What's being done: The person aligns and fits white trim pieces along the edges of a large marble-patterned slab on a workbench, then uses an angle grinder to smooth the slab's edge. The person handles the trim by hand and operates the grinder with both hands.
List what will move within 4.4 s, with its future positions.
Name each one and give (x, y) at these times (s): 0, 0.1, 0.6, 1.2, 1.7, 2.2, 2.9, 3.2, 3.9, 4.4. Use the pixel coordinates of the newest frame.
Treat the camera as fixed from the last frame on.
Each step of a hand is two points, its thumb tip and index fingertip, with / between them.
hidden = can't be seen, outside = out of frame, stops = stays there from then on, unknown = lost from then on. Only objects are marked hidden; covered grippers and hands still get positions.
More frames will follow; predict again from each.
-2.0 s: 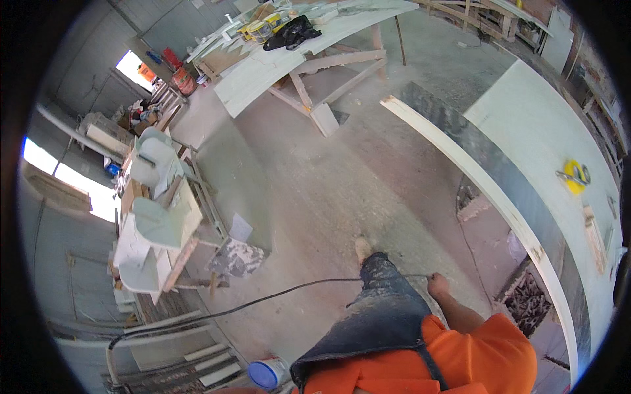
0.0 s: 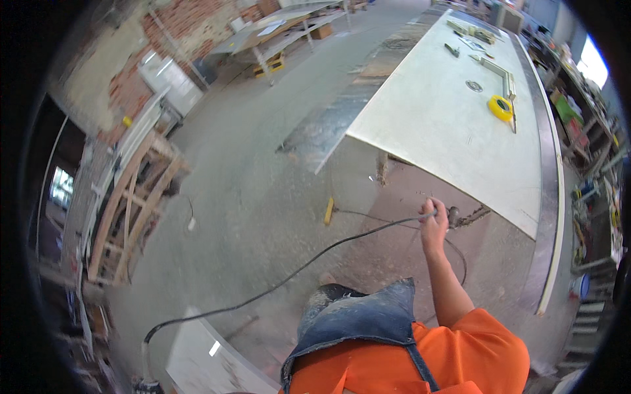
teal angle grinder: (148, 388) (119, 310) (99, 196) (138, 111) hidden hidden (285, 4) outside outside outside
black power cord: (301, 269) (305, 219) (271, 258) (239, 191) (247, 136) (259, 46) (341, 94) (356, 61) (370, 1) (396, 3)
right hand: (428, 202)/(426, 201) (434, 215)/(431, 216) (389, 315)/(392, 321) (262, 279)/(266, 285) (276, 169)/(279, 176) (279, 42)/(278, 38) (328, 110)/(327, 115) (353, 67)/(353, 72) (376, 4)/(378, 6) (398, 4)/(402, 7)

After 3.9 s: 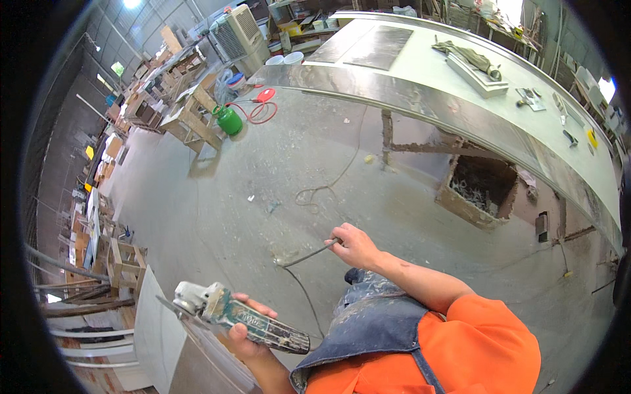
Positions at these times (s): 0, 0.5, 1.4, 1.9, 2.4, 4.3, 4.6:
teal angle grinder: (242, 317) (186, 161) (258, 104) (258, 104) (252, 100) (289, 106) (298, 107)
black power cord: (288, 266) (249, 178) (244, 110) (241, 100) (265, 92) (274, 101) (280, 101)
left hand: (237, 324)/(240, 294) (186, 162)/(199, 155) (227, 128)/(247, 117) (241, 94)/(245, 96) (261, 81)/(262, 85) (253, 84)/(254, 87) (250, 84)/(252, 84)
right hand: (330, 246)/(334, 240) (265, 173)/(271, 167) (268, 95)/(276, 97) (256, 97)/(273, 100) (244, 106)/(258, 95) (279, 107)/(298, 105) (289, 107)/(308, 107)

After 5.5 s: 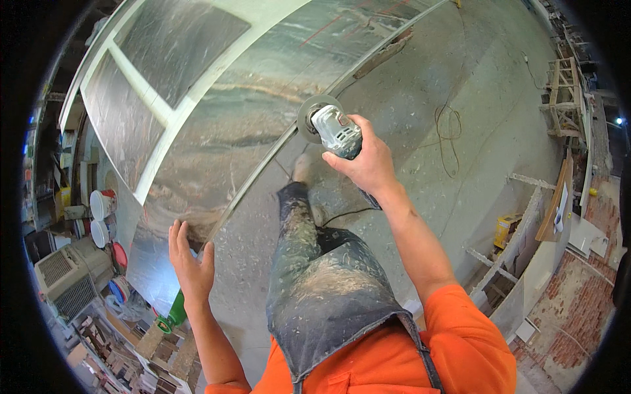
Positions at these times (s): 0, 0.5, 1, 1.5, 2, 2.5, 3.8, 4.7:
teal angle grinder: (338, 134) (380, 94) (418, 55) (438, 27) (458, 13) (473, 5) outside outside
black power cord: (345, 214) (393, 152) (416, 87) (430, 42) (437, 12) hidden (506, 6) hidden
left hand: (206, 245)/(184, 223) (265, 152)/(251, 116) (336, 80)/(334, 47) (386, 38)/(382, 14) (420, 13)/outside outside outside outside
right hand: (330, 152)/(354, 115) (373, 111)/(391, 83) (413, 66)/(426, 50) (439, 35)/(444, 25) (459, 18)/(462, 13) (474, 8)/(476, 5) outside outside

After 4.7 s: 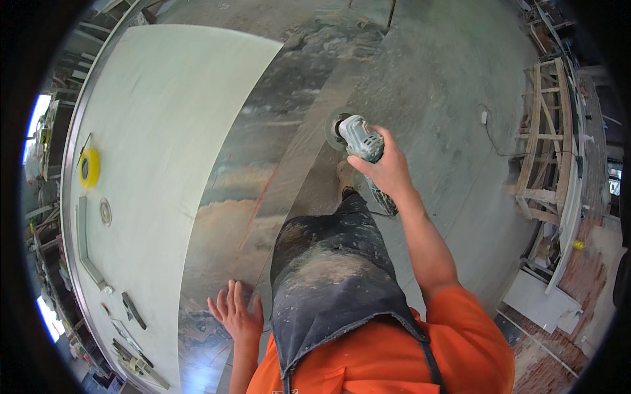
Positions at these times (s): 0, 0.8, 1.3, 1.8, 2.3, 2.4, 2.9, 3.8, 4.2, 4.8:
teal angle grinder: (365, 146) (420, 73) (449, 125) (429, 215) (358, 356) (346, 372) outside outside outside outside
black power cord: hidden (406, 147) (408, 183) (356, 273) (300, 350) (294, 361) outside outside outside hidden
left hand: (254, 301)/(236, 285) (253, 308)/(234, 294) (263, 291)/(236, 281) (204, 336)/(185, 335) outside outside outside outside outside outside
right hand: (351, 161)/(371, 130) (412, 57)/(421, 56) (453, 97)/(441, 102) (443, 198)/(419, 191) (367, 363)/(341, 346) (353, 379)/(330, 364) outside outside outside outside

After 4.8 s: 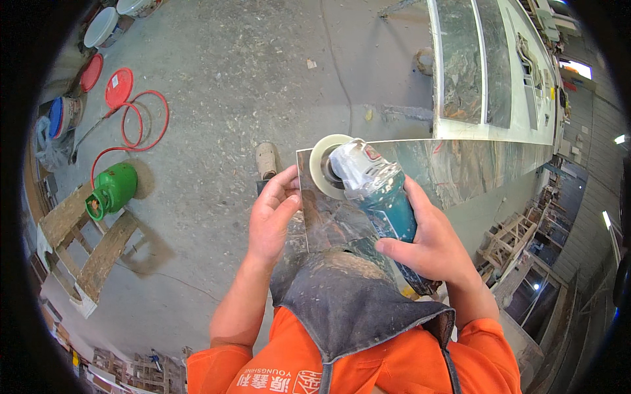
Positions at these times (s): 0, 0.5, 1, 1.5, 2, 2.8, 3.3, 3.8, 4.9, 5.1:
teal angle grinder: (380, 202) (359, 198) (405, 190) (450, 181) (480, 176) (503, 165) (513, 165) (522, 164) (528, 156) (529, 156)
black power cord: hidden hidden hidden hidden (476, 211) (500, 202) (513, 190) (521, 191) (527, 181) (527, 181)
left hand: (299, 197)/(299, 166) (299, 201)/(303, 173) (294, 202)/(292, 168) (278, 201)/(271, 170) (263, 202)/(249, 175) (313, 199)/(272, 171) (459, 150)/(448, 121) (495, 162)/(494, 140) (481, 163)/(483, 149) (477, 159)/(477, 146)
right hand: (385, 243)/(400, 172) (369, 248)/(378, 173) (407, 232)/(421, 171) (450, 213)/(462, 167) (479, 200)/(486, 164) (504, 180)/(506, 158) (515, 180)/(516, 161) (523, 177)/(523, 160) (530, 164)/(528, 152) (530, 164)/(529, 153)

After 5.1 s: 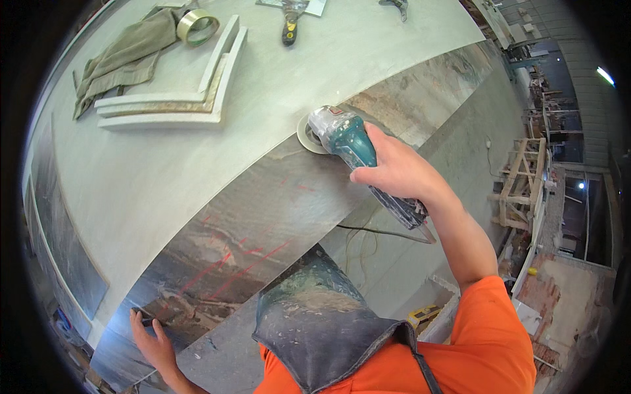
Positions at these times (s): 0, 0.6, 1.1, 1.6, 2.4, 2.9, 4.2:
teal angle grinder: (353, 146) (408, 113) (433, 94) (455, 79) (473, 68) (482, 62) (492, 51)
black power cord: (377, 231) (428, 184) (455, 154) (480, 127) (491, 103) (497, 93) (507, 76)
left hand: (151, 324)/(136, 313) (140, 333)/(124, 325) (169, 291)/(145, 277) (356, 153)/(341, 123) (340, 154)/(323, 136) (313, 171)/(291, 161) (477, 72)/(471, 59)
right hand: (360, 176)/(363, 127) (417, 138)/(416, 97) (444, 110)/(437, 81) (465, 91)/(455, 66) (480, 78)/(473, 62) (488, 71)/(481, 56) (498, 58)/(490, 47)

